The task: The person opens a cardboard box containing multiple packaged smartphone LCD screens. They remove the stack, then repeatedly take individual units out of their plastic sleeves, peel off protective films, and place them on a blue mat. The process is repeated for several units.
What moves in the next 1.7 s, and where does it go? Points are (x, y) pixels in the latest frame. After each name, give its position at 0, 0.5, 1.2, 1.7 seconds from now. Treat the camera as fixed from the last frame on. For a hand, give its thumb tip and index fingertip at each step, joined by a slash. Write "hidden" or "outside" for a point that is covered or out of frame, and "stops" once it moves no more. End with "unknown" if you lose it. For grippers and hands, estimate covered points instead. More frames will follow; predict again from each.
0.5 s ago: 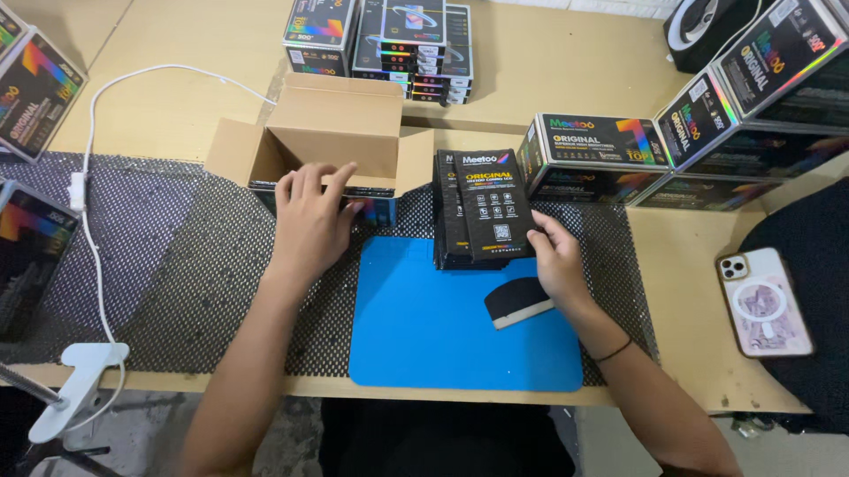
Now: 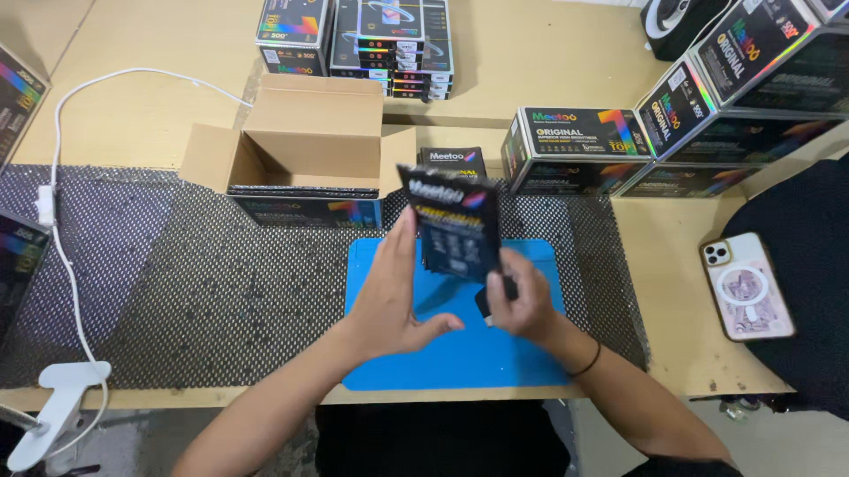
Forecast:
black Meetoo LCD sleeve: (454, 223) (449, 261) (442, 269) (424, 254)
left hand: (466, 329)/(412, 213) (466, 305)/(423, 213) (432, 285)/(461, 249) (422, 306)/(433, 227)
right hand: (493, 277)/(498, 255) (487, 292)/(501, 255) (494, 277)/(488, 267) (580, 211)/(558, 221)

